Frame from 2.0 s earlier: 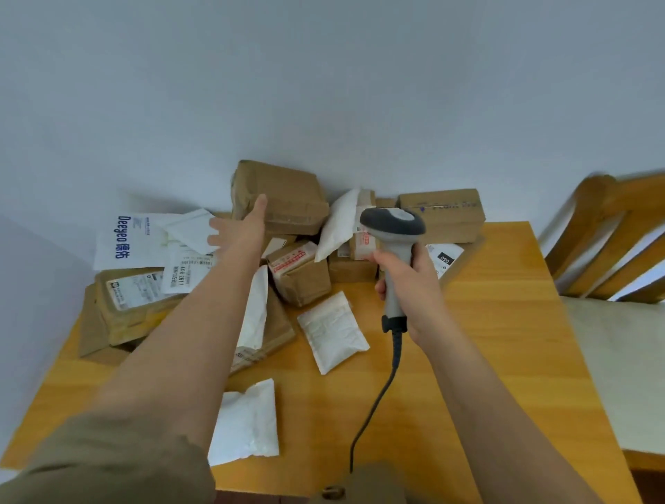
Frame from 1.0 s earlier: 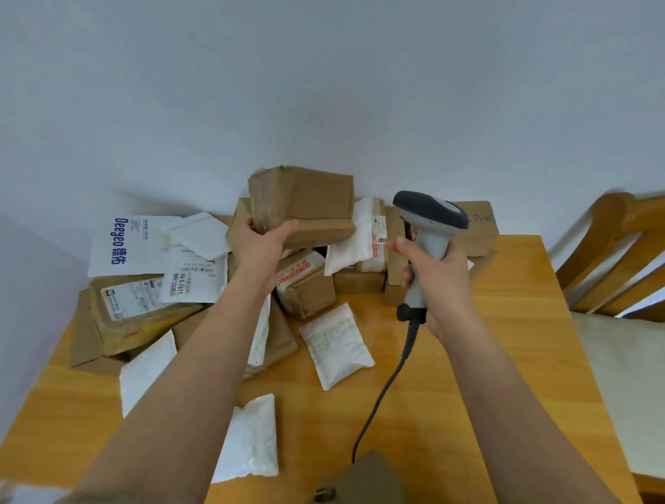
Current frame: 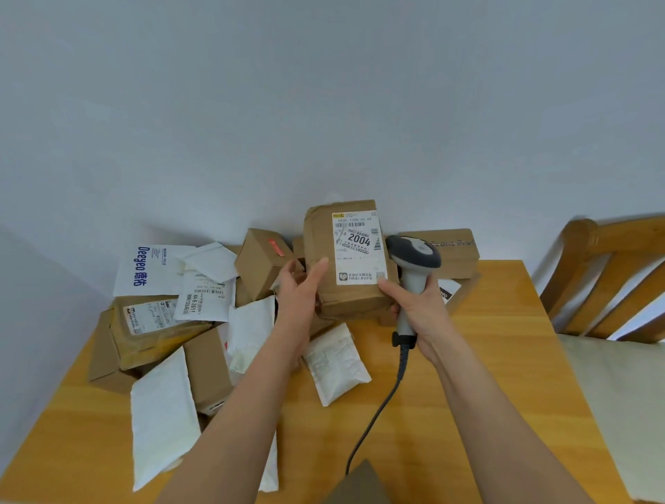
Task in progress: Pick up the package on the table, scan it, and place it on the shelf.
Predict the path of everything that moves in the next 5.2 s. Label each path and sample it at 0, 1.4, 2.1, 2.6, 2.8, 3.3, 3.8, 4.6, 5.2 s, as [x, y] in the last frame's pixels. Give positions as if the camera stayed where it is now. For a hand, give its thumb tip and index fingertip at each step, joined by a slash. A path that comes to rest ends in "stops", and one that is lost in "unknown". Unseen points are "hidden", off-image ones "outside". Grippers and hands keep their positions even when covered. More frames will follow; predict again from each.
gray handheld barcode scanner: [414, 274] [359, 283] [471, 389] outside hidden hidden hidden hidden hidden
brown cardboard box labeled 2004: [348, 257] [291, 293] [305, 403] outside hidden hidden hidden hidden hidden
left hand: [330, 259]/[304, 259] [294, 303]/[268, 306] [310, 405]/[265, 410] outside unknown
right hand: [378, 278]/[400, 265] [351, 269]/[344, 288] [467, 378]/[439, 392] unknown

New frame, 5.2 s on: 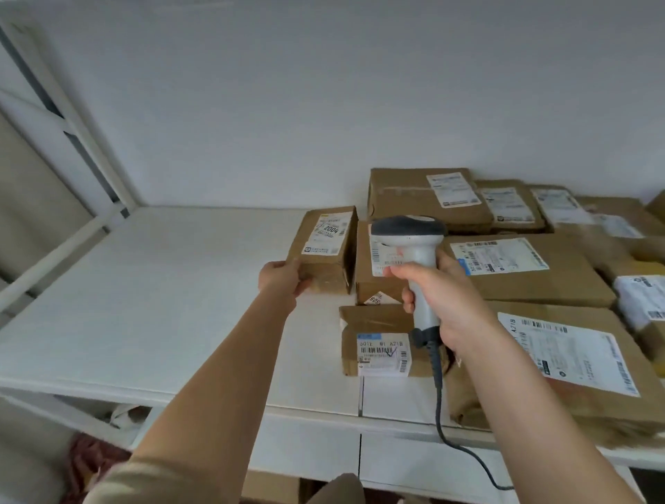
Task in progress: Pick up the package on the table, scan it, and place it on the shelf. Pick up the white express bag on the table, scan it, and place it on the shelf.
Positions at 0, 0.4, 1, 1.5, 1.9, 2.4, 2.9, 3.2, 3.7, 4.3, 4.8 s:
gray handheld barcode scanner: [416, 255] [443, 244] [553, 275] outside hidden hidden hidden hidden hidden hidden hidden
brown cardboard box labeled 2004: [323, 247] [338, 206] [334, 207] hidden hidden hidden hidden hidden hidden hidden hidden
left hand: [302, 264]/[294, 267] [320, 234]/[323, 232] [417, 194]/[433, 181] outside unknown
right hand: [388, 264]/[395, 249] [414, 251]/[423, 243] [501, 271]/[522, 265] outside unknown

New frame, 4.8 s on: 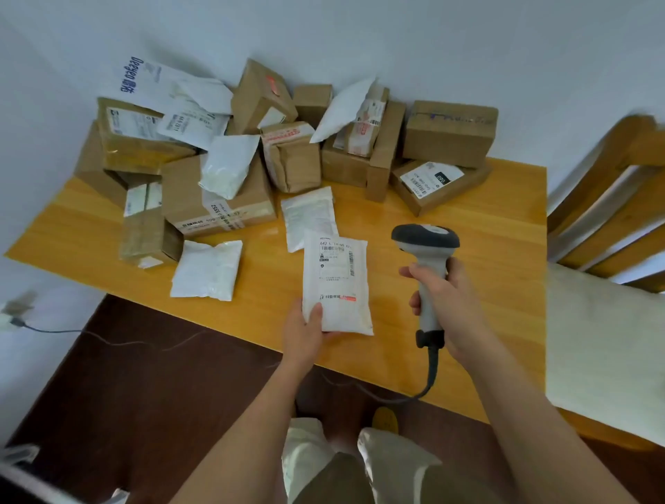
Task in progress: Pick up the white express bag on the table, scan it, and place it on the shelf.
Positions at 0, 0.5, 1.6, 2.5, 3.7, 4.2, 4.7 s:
gray handheld barcode scanner: [429, 261] [415, 278] [396, 265] [408, 297] outside outside outside
long white express bag with red logo: [337, 283] [341, 291] [338, 293] [333, 313] outside outside outside
left hand: [318, 301]/[316, 295] [357, 324]/[349, 294] [358, 320]/[352, 287] [330, 323]/[322, 320] outside unknown
right hand: [408, 262]/[416, 256] [405, 274]/[401, 279] [390, 248]/[376, 264] [393, 295]/[388, 299] outside outside outside

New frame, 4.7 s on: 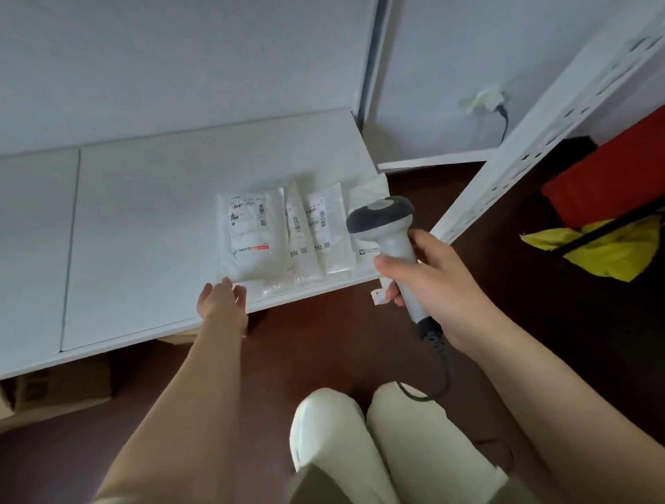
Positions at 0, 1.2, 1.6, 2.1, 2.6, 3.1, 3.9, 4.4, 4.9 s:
gray handheld barcode scanner: [391, 241] hidden hidden outside outside outside outside outside outside
long white express bag with red logo: [253, 235] [232, 241] stops
left hand: [218, 286]/[211, 287] outside outside outside outside outside outside outside outside

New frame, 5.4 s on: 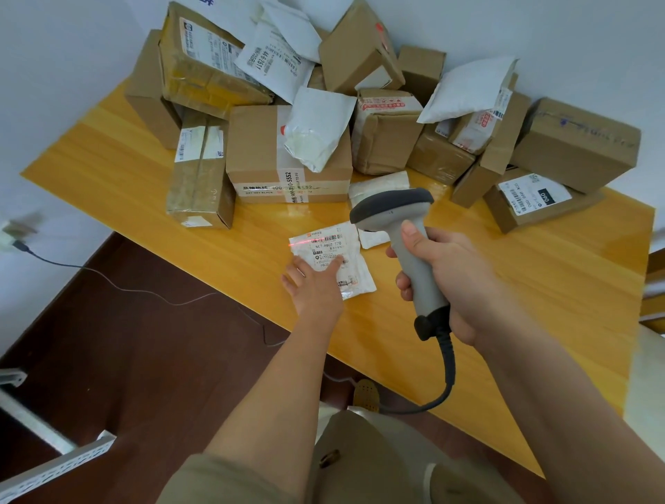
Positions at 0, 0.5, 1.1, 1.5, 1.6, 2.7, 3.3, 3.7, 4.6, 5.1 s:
gray handheld barcode scanner: [405, 235] [420, 238] [438, 258] [409, 301] [359, 326] outside outside outside hidden outside
white express bag labeled 7009: [332, 262] [335, 262] [337, 272] [309, 351] [250, 405] hidden outside outside hidden hidden
left hand: [333, 288]/[336, 251] [328, 293]/[340, 253] [332, 295]/[333, 260] [315, 308]/[304, 290] [277, 339]/[254, 314] outside outside outside outside outside/[24, 501]
right hand: [396, 219]/[387, 238] [413, 219]/[400, 238] [435, 242]/[415, 252] [384, 310]/[392, 301] [331, 339]/[344, 325] outside outside outside unknown

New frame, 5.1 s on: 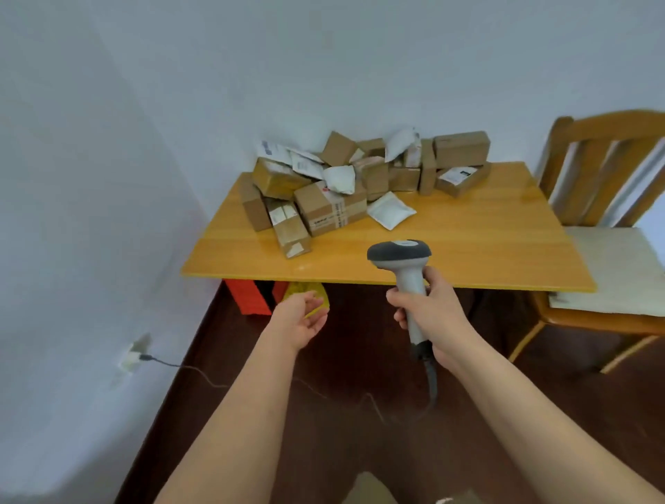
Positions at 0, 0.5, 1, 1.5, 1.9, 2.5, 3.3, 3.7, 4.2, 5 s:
gray handheld barcode scanner: [406, 274] [421, 186] [440, 171] [455, 172] [452, 166] [444, 174] [431, 176] [425, 171] [427, 162] [431, 176]
small white express bag with barcodes: [391, 211] [391, 211] [391, 211] [391, 213] [401, 198] [402, 223] [399, 226] [399, 228] [399, 228] [388, 234]
left hand: [315, 298]/[321, 294] [350, 218]/[354, 217] [381, 205]/[382, 206] [397, 229]/[394, 209] [398, 196]/[390, 194] [402, 224]/[396, 215] [402, 230]/[399, 224] [400, 233]/[399, 226] [400, 234]/[399, 226] [399, 233]/[368, 236]
right hand: [386, 293]/[398, 275] [406, 196]/[414, 188] [428, 178]/[434, 172] [446, 178]/[449, 172] [443, 174]/[446, 167] [436, 181]/[439, 177] [426, 174]/[425, 181] [421, 166]/[419, 177] [423, 156]/[420, 168] [426, 177]/[423, 181]

